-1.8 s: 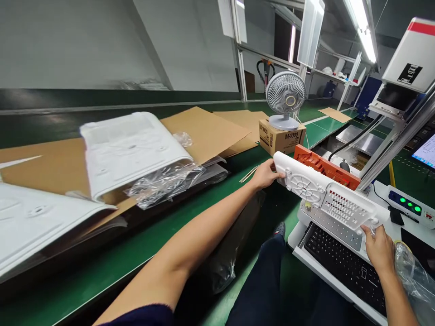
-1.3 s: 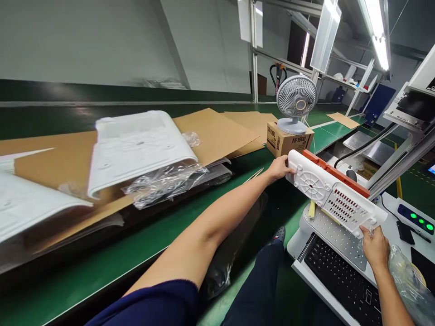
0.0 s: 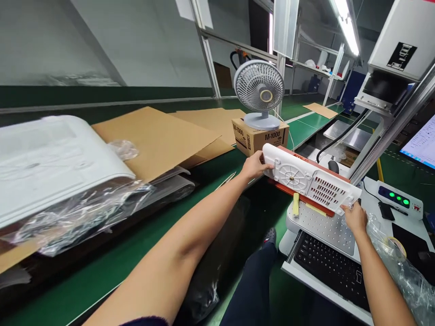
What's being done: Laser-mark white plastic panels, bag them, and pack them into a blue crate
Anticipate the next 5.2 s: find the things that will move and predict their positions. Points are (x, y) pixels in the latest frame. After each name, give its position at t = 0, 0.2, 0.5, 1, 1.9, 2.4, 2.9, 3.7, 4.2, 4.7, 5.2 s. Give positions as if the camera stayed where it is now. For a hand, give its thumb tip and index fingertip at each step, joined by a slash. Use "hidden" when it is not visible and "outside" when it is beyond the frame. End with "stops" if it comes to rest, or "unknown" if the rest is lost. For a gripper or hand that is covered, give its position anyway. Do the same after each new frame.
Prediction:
clear plastic bag: (402, 268) (404, 270) (402, 267) (423, 312) outside outside outside outside outside outside outside
left hand: (275, 167)/(267, 155) (276, 167)/(264, 143) (285, 164)/(282, 149) (285, 172)/(282, 153) (380, 323)/(371, 291) outside unknown

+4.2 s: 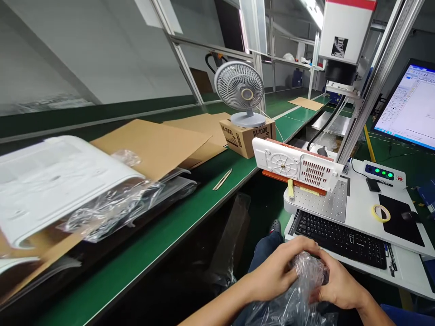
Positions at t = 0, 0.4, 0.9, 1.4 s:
clear plastic bag: (304, 290) (349, 267) (329, 272) (326, 274)
left hand: (297, 273)/(318, 257) (294, 324)/(318, 258) (311, 271)/(313, 263) (319, 288)/(318, 249)

